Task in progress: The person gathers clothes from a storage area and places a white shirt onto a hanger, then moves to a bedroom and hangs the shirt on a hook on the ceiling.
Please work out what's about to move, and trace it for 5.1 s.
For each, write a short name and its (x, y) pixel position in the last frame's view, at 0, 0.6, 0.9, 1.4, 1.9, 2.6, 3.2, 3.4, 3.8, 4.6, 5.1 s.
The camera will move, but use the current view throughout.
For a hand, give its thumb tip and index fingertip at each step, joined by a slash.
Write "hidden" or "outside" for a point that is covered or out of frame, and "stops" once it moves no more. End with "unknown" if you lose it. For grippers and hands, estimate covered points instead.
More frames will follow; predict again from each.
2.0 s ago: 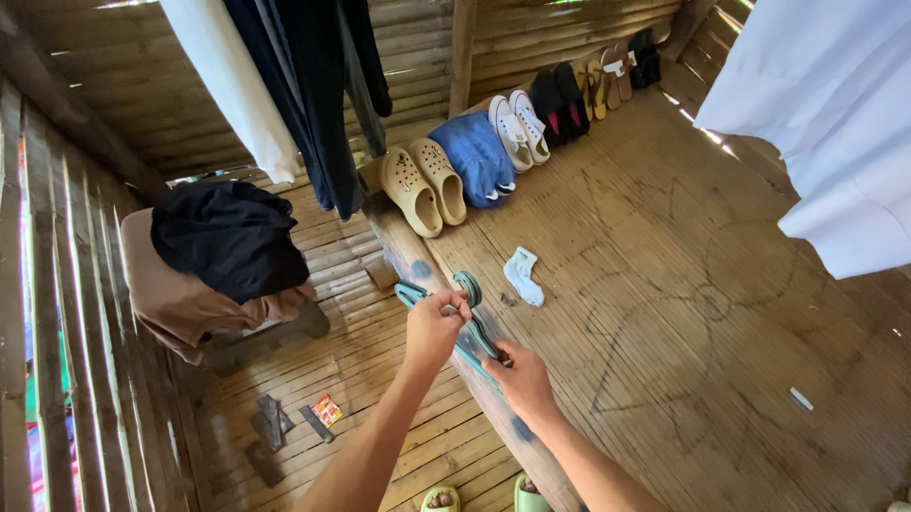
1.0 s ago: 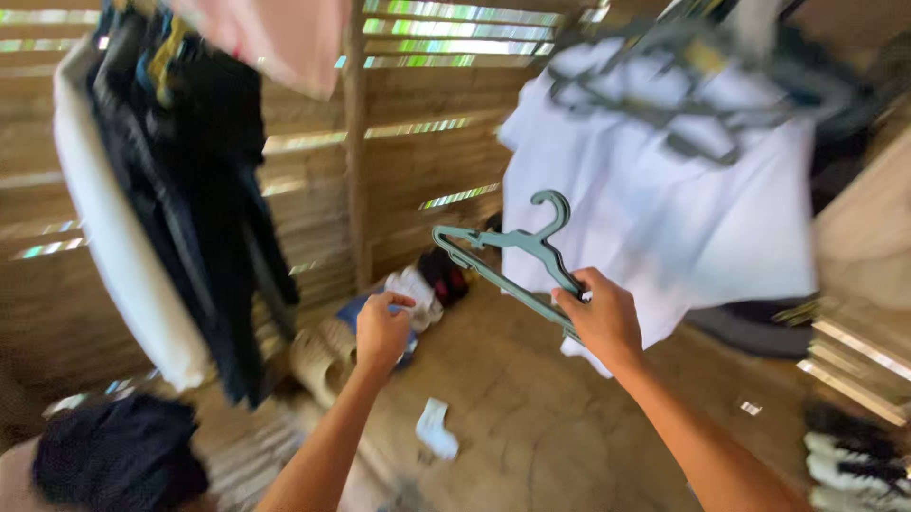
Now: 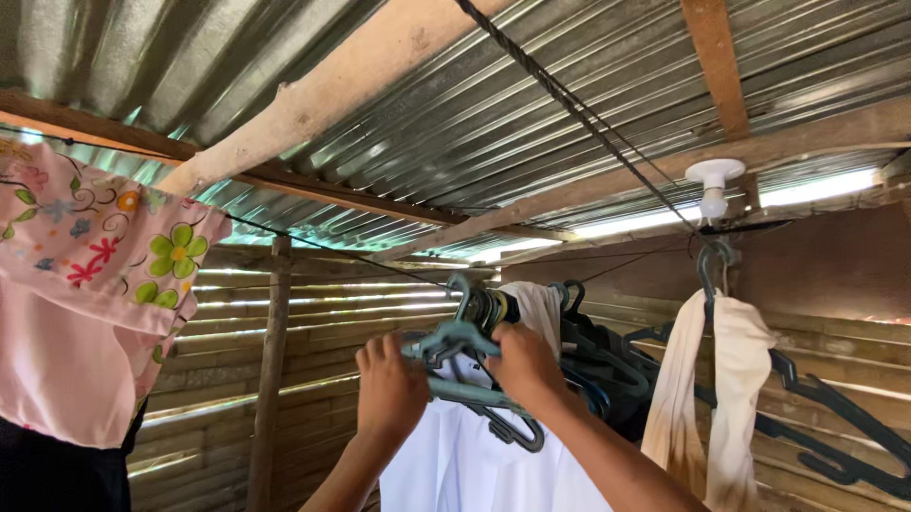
bunch of green plastic hangers: (458, 358) (487, 386) (477, 390) (451, 376) (413, 363) (385, 362) (364, 362) (333, 380) stops
white shirt on yellow hanger: (477, 466) (477, 466) (477, 466) (477, 466) (515, 451) (544, 501) outside outside outside outside hidden
left hand: (418, 362)/(397, 333) (486, 346)/(444, 328) (484, 352)/(454, 317) (480, 351)/(461, 315) (472, 349)/(454, 316) (479, 350)/(460, 322) (489, 345)/(463, 313) (487, 347)/(454, 315) (482, 402)/(461, 371) outside unknown
right hand: (488, 360)/(497, 343) (506, 369)/(506, 361) (489, 392)/(479, 382) (488, 372)/(503, 354) (500, 347)/(516, 335) (585, 445)/(605, 434) outside outside outside outside unknown

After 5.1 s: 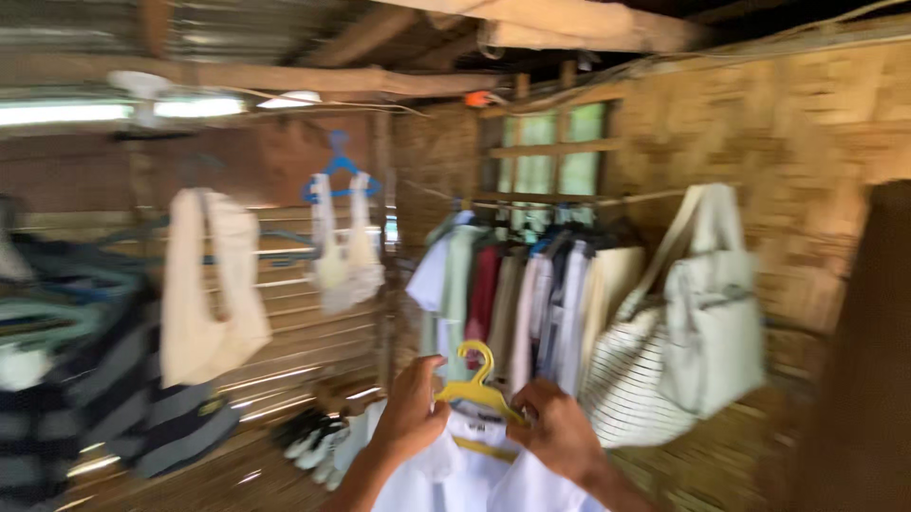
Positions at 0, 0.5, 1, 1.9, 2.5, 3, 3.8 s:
white shirt on yellow hanger: (477, 469) (572, 461) outside hidden hidden hidden hidden
left hand: (443, 398)/(441, 363) (565, 369)/(555, 355) (759, 416)/(753, 394) unknown
right hand: (513, 428)/(518, 404) (618, 384)/(620, 363) (856, 474)/(882, 455) unknown

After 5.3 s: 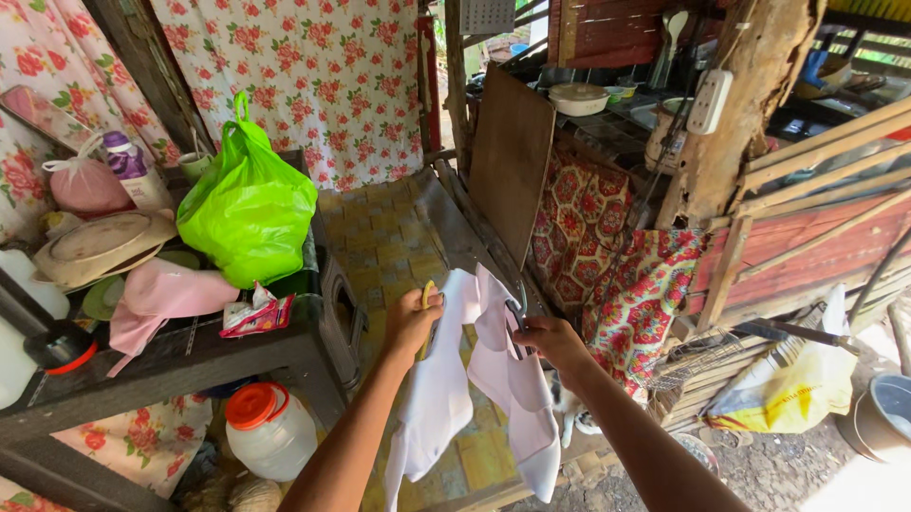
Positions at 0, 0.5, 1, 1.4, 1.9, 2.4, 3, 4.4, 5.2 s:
white shirt on yellow hanger: (431, 384) (416, 287) (410, 194) (401, 155) (402, 157) (407, 115) (364, 87) (238, 62) (132, 46)
white shirt on green hanger: (512, 381) (485, 290) (461, 197) (453, 169) (452, 158) (444, 110) (394, 83) (253, 62) (143, 53)
left hand: (441, 307)/(440, 293) (422, 230)/(422, 232) (412, 165)/(412, 170) (400, 125)/(402, 131) (403, 116)/(403, 115) (398, 85)/(395, 88) (353, 62)/(351, 65) (207, 40)/(201, 43) (93, 26)/(87, 28)
right hand: (516, 335)/(515, 326) (489, 249)/(489, 252) (468, 178)/(468, 186) (467, 139)/(464, 152) (461, 121)/(459, 134) (438, 86)/(440, 96) (390, 65)/(392, 71) (237, 45)/(240, 52) (126, 41)/(130, 46)

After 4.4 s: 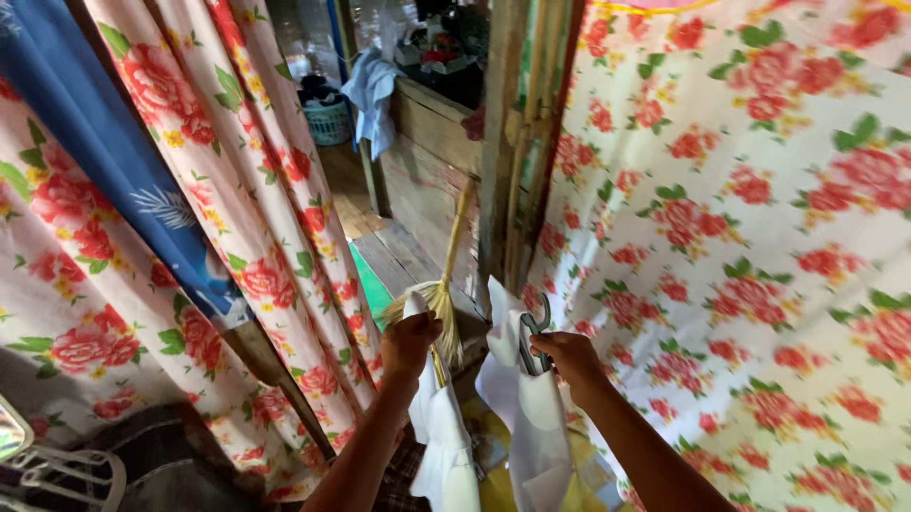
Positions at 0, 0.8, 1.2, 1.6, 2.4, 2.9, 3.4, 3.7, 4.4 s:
white shirt on yellow hanger: (441, 427) (404, 200) (378, 155) (332, 122) (268, 64) (230, 45) (184, 32) (166, 31) (106, 20)
white shirt on green hanger: (524, 405) (442, 200) (412, 160) (370, 122) (302, 57) (259, 33) (211, 31) (193, 29) (129, 17)
left hand: (438, 323)/(431, 312) (385, 146)/(379, 145) (360, 110)/(353, 108) (316, 83)/(312, 83) (240, 22)/(235, 23) (190, 9)/(187, 13) (147, 0)/(144, 3) outside/(117, 1) outside
right hand: (534, 340)/(534, 349) (441, 169)/(442, 178) (416, 136)/(414, 141) (369, 102)/(370, 108) (295, 33)/(296, 39) (241, 15)/(243, 20) (195, 10)/(197, 16) (173, 8)/(175, 14) outside/(108, 7)

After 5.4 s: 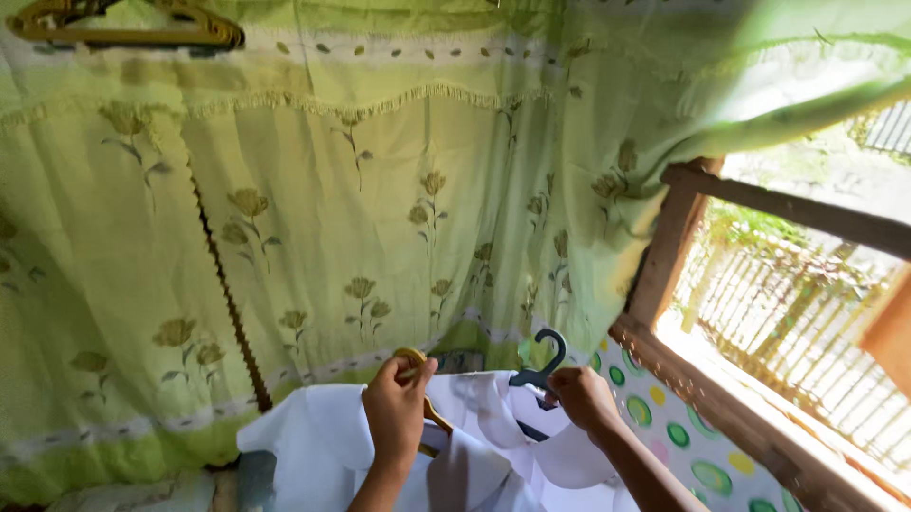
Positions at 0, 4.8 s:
white shirt on green hanger: (548, 448) (496, 26)
right hand: (552, 377)/(549, 388) outside

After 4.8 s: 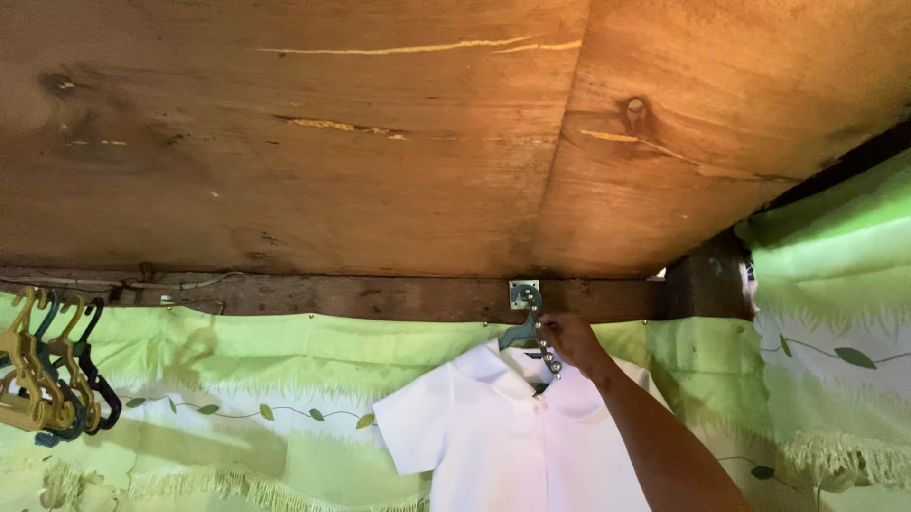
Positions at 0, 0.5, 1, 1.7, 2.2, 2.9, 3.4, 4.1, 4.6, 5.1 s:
white shirt on yellow hanger: hidden hidden hidden outside outside (538, 510) (541, 502) (521, 454) (509, 453) (511, 464)
white shirt on green hanger: (512, 441) (512, 453) (419, 423) stops
right hand: (539, 330)/(537, 330) (544, 341)/(538, 334) (571, 363)/(566, 355) outside (558, 446)/(561, 442) (597, 393)/(592, 395) (588, 389)/(586, 384) (550, 331)/(549, 332) (547, 343)/(547, 344) (548, 345)/(544, 341)

